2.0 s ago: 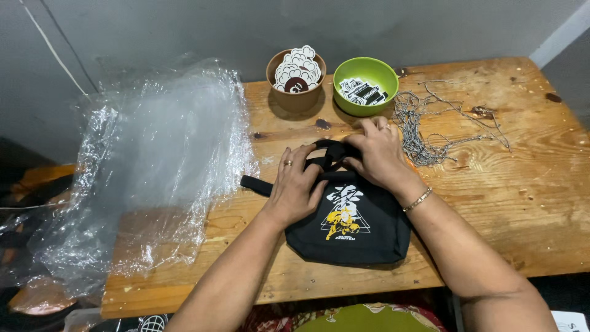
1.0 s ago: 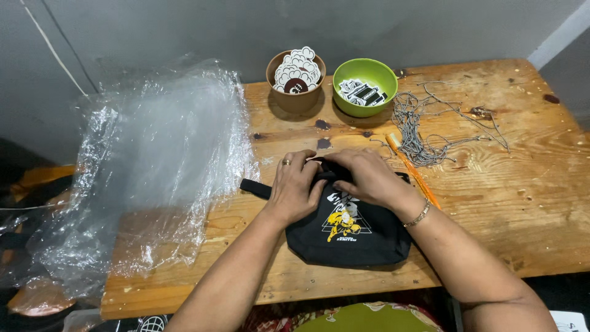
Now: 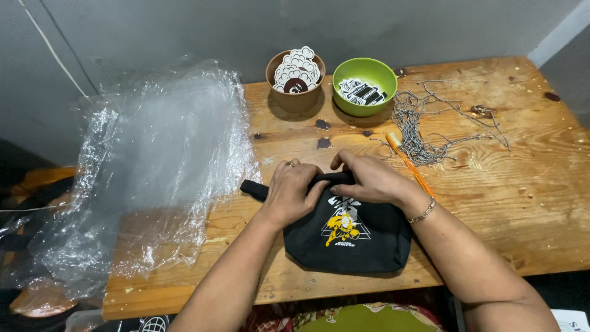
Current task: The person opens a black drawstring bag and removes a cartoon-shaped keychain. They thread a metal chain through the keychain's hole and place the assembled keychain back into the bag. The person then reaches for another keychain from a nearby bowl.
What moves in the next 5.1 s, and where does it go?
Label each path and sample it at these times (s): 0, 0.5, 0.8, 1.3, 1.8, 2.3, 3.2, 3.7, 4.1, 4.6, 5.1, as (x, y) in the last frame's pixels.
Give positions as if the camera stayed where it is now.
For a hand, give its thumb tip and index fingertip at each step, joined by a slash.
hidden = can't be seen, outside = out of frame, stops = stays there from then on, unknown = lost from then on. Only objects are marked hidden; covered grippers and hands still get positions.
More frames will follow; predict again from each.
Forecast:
left hand: (326, 183)/(322, 177) (323, 182)/(322, 174) (325, 184)/(306, 171) (316, 180)/(294, 165) (296, 158)/(291, 151) (320, 188)/(310, 162) (312, 181)/(304, 169) (311, 180)/(304, 183) (312, 175)/(312, 170) (325, 194)/(309, 175) (323, 188)/(306, 177)
right hand: (336, 188)/(333, 169) (329, 187)/(332, 177) (335, 187)/(336, 185) (330, 181)/(335, 179) (331, 184)/(336, 183) (330, 179)/(341, 179) (325, 182)/(337, 182) (325, 180)/(339, 180) (326, 180)/(339, 180) (331, 189)/(333, 179) (335, 187)/(336, 180)

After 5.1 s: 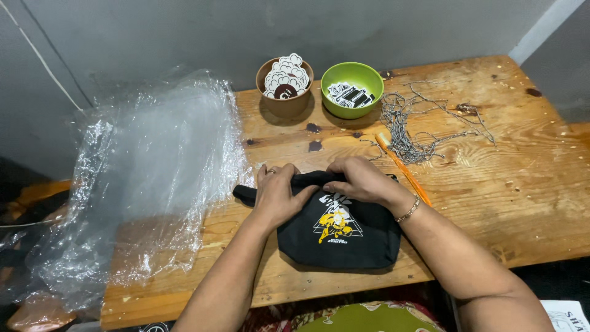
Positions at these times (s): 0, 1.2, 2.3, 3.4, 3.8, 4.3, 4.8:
black pouch with yellow and white print: (336, 220) (320, 216) (321, 220) (323, 222) (323, 223) stops
left hand: (315, 189)/(298, 179) (322, 194)/(316, 156) (328, 191)/(314, 188) (330, 187)/(316, 184) (327, 189)/(328, 182) (326, 186)/(321, 180) (328, 191)/(315, 186)
right hand: (327, 187)/(328, 181) (344, 182)/(340, 167) (344, 169)/(342, 169) (342, 191)/(338, 185) (339, 191)/(341, 183) (337, 189)/(340, 187) (339, 192)/(337, 191)

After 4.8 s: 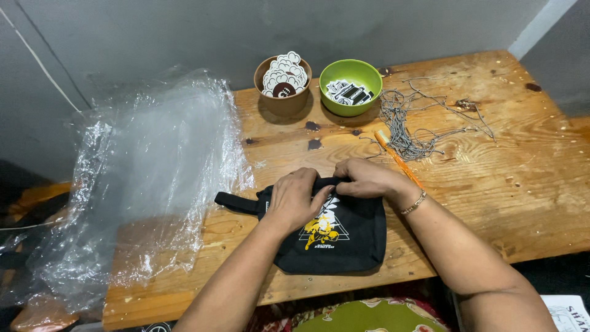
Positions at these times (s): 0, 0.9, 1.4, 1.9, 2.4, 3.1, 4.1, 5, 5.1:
black pouch with yellow and white print: (324, 225) (324, 224) (322, 220) (321, 222) (324, 224) (326, 190) (331, 195) (321, 206) (321, 206)
left hand: (328, 189)/(315, 185) (320, 183)/(308, 185) (320, 180)/(305, 179) (322, 183)/(311, 175) (323, 188)/(297, 179) (332, 184)/(305, 147) (348, 201)/(324, 157) (351, 202)/(311, 154) (350, 201)/(310, 154)
right hand: (339, 190)/(336, 190) (333, 189)/(336, 178) (348, 188)/(348, 178) (325, 202)/(325, 180) (330, 202)/(333, 186) (336, 165)/(340, 158) (329, 175)/(336, 172) (307, 168)/(306, 172) (308, 172)/(305, 175)

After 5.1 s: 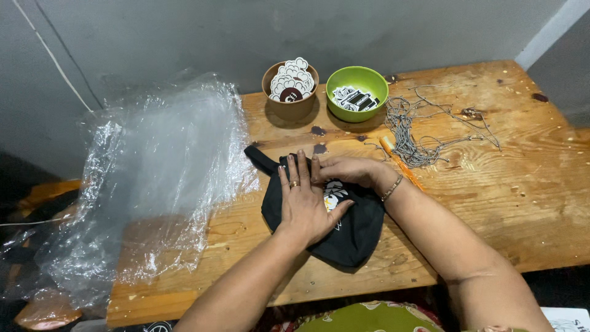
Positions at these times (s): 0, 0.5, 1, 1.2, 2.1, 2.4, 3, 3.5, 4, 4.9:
black pouch with yellow and white print: (324, 209) (326, 206) (324, 206) (320, 202) (322, 197) (322, 191) (322, 191) (323, 188) stops
left hand: (354, 206)/(315, 158) (351, 203)/(314, 156) (345, 202)/(310, 159) (341, 194)/(302, 157) (334, 187)/(310, 160) (326, 185)/(307, 156) (321, 192)/(311, 164) (317, 188)/(301, 163) (317, 187)/(303, 163) (315, 175)/(304, 157)
right hand: (313, 176)/(310, 178) (343, 195)/(343, 186) (329, 193)/(330, 187) (342, 186)/(340, 172) (346, 175)/(340, 166) (334, 165)/(332, 143) (312, 188)/(321, 161) (314, 189)/(318, 153) (314, 190)/(316, 156) (344, 157)/(352, 137)

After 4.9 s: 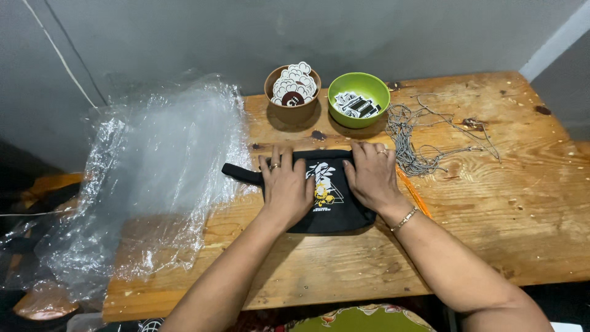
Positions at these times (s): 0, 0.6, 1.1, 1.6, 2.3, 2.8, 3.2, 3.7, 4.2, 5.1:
black pouch with yellow and white print: (322, 191) (320, 194) (320, 200) (321, 200) (318, 204) (319, 203) (322, 204) stops
left hand: (313, 182)/(303, 163) (324, 159)/(315, 160) (325, 166)/(322, 160) (322, 160)/(320, 156) (300, 160)/(289, 161) (294, 159)/(284, 161) (294, 170)/(289, 155) (288, 170)/(284, 166) (289, 173)/(288, 164) (290, 173)/(281, 177)
right hand: (343, 165)/(351, 145) (346, 158)/(348, 155) (344, 162)/(343, 157) (349, 158)/(350, 161) (344, 167)/(349, 167) stops

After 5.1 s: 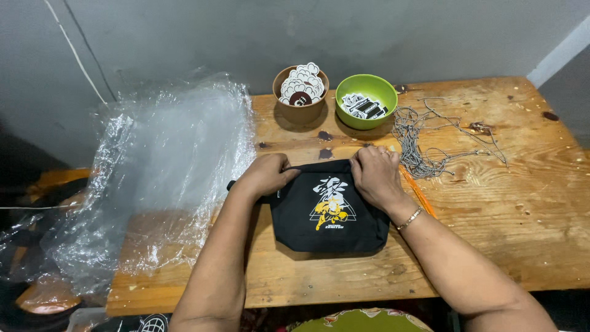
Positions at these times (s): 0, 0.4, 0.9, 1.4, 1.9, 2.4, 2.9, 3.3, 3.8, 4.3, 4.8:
black pouch with yellow and white print: (329, 206) (336, 210) (338, 224) (337, 222) (337, 219) (337, 219) (335, 222) (332, 223) (331, 227) stops
left hand: (296, 172)/(287, 176) (311, 173)/(302, 174) (305, 164)/(313, 169) (304, 171)/(306, 162) (298, 173)/(304, 173) (299, 183)/(301, 178) (310, 189)/(303, 184) (306, 191)/(297, 185) (300, 194)/(296, 186) (303, 189)/(299, 186) (296, 189)/(291, 191)
right hand: (351, 162)/(359, 166) (338, 182)/(339, 162) (325, 195)/(331, 184) (331, 192)/(331, 180) (331, 189)/(332, 180) (330, 189)/(329, 181) (321, 197)/(319, 183) (320, 199)/(315, 189) (318, 203)/(313, 197) (314, 208)/(310, 199) (314, 201)/(317, 194)

